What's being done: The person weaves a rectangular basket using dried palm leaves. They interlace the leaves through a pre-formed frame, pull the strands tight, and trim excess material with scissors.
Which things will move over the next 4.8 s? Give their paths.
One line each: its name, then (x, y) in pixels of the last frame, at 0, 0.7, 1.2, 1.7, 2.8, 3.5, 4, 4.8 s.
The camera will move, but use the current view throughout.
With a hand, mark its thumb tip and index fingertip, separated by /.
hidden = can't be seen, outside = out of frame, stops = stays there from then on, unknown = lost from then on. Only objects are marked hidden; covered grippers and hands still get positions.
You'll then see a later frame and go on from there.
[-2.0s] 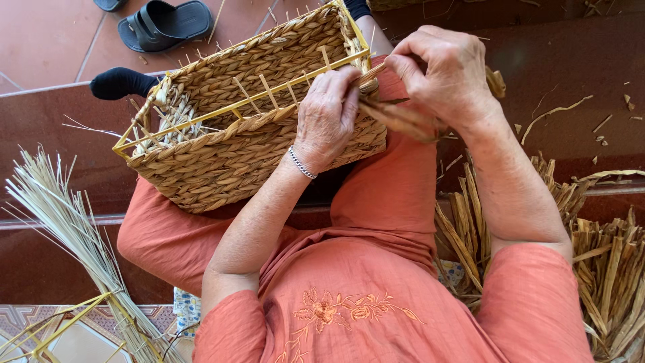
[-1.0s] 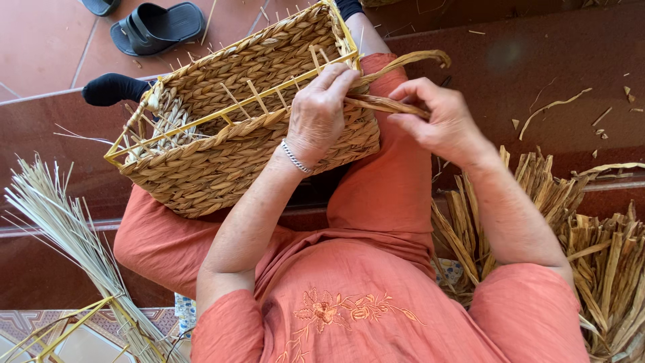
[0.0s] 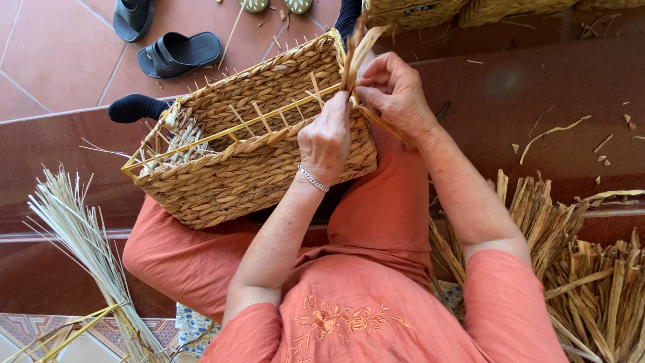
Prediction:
rectangular woven basket with yellow frame: (254, 136) (249, 138) (250, 141) (255, 135) (256, 133) (315, 190) (283, 227) (268, 234)
bunch of dried leaf weaving strands: (358, 76) (400, 99) (374, 112) (407, 99) (370, 100) (286, 209) (256, 253) (235, 235)
left hand: (350, 101)/(342, 87) (350, 134)/(346, 101) (318, 187)/(326, 178) (330, 161)/(338, 151) (362, 91)/(348, 103) (209, 182)/(210, 197) (205, 217)/(182, 213) (214, 238)/(201, 237)
right hand: (357, 90)/(364, 81) (356, 84)/(371, 83) (376, 101)/(368, 84) (464, 43)/(452, 53) (357, 84)/(357, 87) (315, 211)/(304, 197) (270, 254)/(260, 240) (246, 222)/(261, 213)

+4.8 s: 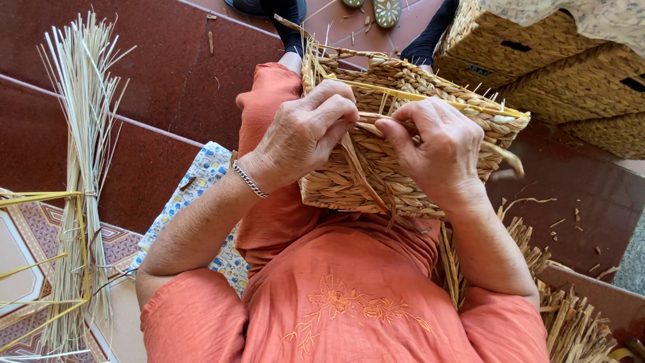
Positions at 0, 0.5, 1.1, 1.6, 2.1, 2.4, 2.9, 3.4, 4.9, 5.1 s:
rectangular woven basket with yellow frame: (408, 136) (406, 136) (407, 137) (407, 135) (407, 131) (406, 127) (407, 125) stops
bunch of dried leaf weaving strands: (371, 129) (376, 137) (385, 153) (393, 154) (420, 126) (440, 118) (401, 118) (402, 134) (381, 120) (384, 119)
left hand: (351, 123)/(353, 113) (359, 112)/(362, 91) (364, 104)/(371, 79) (350, 146)/(363, 130) (363, 137)/(378, 110) (366, 148)/(378, 122) (317, 61)/(324, 61) (373, 116)/(388, 117) (383, 76)/(354, 98) (384, 97)/(375, 101)
right hand: (381, 124)/(402, 120) (384, 135)/(399, 139) (386, 178)/(391, 173) (410, 175)/(410, 164) (428, 123)/(427, 114) (405, 138)/(417, 128) (386, 141)/(378, 120) (384, 143)/(385, 126) (382, 129)/(387, 121) (383, 130)/(398, 124)

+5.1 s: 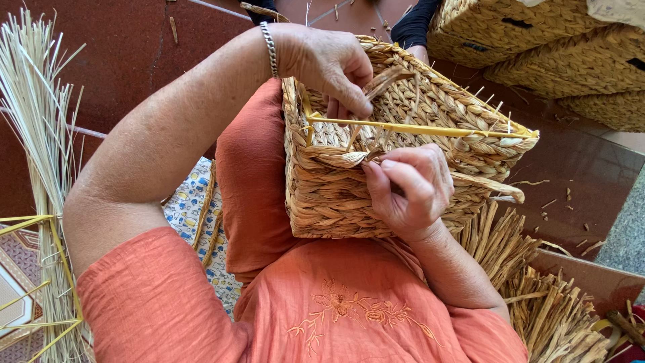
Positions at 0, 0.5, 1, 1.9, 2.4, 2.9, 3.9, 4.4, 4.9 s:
rectangular woven basket with yellow frame: (398, 143) (403, 142) (406, 143) (405, 140) (410, 141) (405, 140) (404, 141) (405, 141) (414, 144)
bunch of dried leaf weaving strands: (373, 141) (370, 112) (373, 113) (376, 110) (373, 113) (365, 137) (373, 140) (393, 143) (419, 144)
left hand: (372, 113)/(362, 112) (364, 122)/(396, 109) (369, 138)/(371, 142) (393, 91)/(393, 80) (353, 93)/(330, 104) (375, 121)/(356, 128) (388, 136)/(363, 147) (401, 153)/(395, 149) (468, 82)/(431, 114)
right hand: (372, 159)/(388, 161) (356, 166)/(359, 143) (353, 166)/(359, 145) (370, 165)/(365, 150) (366, 168)/(365, 155) (367, 166)/(359, 152) (371, 172)/(365, 163) (377, 174)/(374, 171) (419, 155)/(431, 132)

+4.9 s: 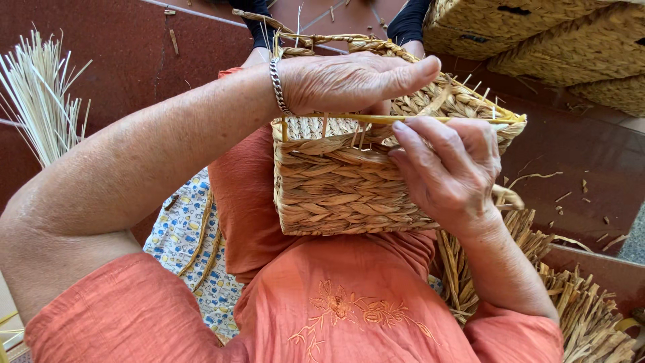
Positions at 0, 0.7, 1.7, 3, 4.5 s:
rectangular woven basket with yellow frame: (388, 136) (372, 144) (384, 143) (379, 141) (385, 133)
bunch of dried leaf weaving strands: (393, 136) (369, 151) (384, 146) (351, 154) (330, 164)
left hand: (428, 69)/(410, 105) (406, 93)/(409, 107) (356, 140)/(360, 102) (324, 176)/(330, 147) (374, 122)/(402, 114)
right hand: (395, 147)/(401, 123) (375, 158)/(375, 143) (404, 150)/(416, 143) (385, 158)/(402, 149) (371, 119)/(399, 85)

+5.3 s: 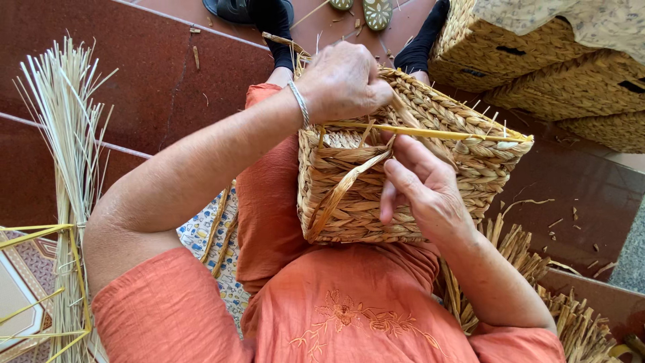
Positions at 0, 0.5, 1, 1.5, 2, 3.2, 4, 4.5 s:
bunch of dried leaf weaving strands: (358, 166) (354, 168) (356, 172) (333, 202) (346, 175) (346, 184) (338, 190) (355, 183)
left hand: (377, 88)/(356, 94) (338, 132)/(333, 118) (360, 135)/(358, 126) (381, 205)/(407, 142) (337, 165)/(310, 169) (322, 176)/(307, 177) (322, 176)/(311, 167) (353, 198)/(352, 191)
right hand: (389, 167)/(378, 138) (396, 164)/(381, 132) (392, 173)/(385, 124) (388, 172)/(379, 145) (409, 171)/(395, 131) (480, 154)/(519, 137) (366, 168)/(362, 159) (372, 164)/(365, 155)

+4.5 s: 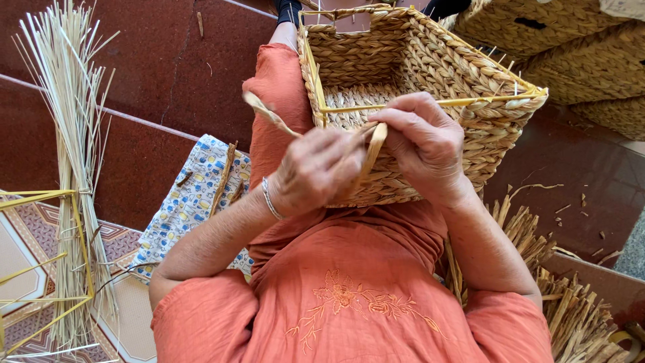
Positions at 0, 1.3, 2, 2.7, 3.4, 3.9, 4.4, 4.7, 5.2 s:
rectangular woven basket with yellow frame: (413, 109) (378, 132) (419, 127) (419, 127) (419, 127) (406, 108) (406, 104) (407, 102) (398, 102)
bunch of dried leaf weaving strands: (363, 143) (275, 137) (305, 137) (305, 137) (305, 137) (343, 129) (270, 130) (290, 132) (295, 134)
long dried leaf strand: hidden hidden hidden (434, 230) (331, 188) (208, 138) (232, 141) (234, 158) (243, 143)
left hand: (360, 160)/(359, 152) (252, 128)/(246, 120) (353, 222)/(360, 214) (432, 217)/(442, 211) unknown
right hand: (381, 125)/(375, 112) (464, 221)/(469, 221) (453, 254)/(462, 251) (427, 264)/(438, 251) (465, 229)/(475, 225) (368, 128)/(371, 118) (374, 137)/(371, 135) (366, 118)/(378, 110) (350, 145)/(342, 128)

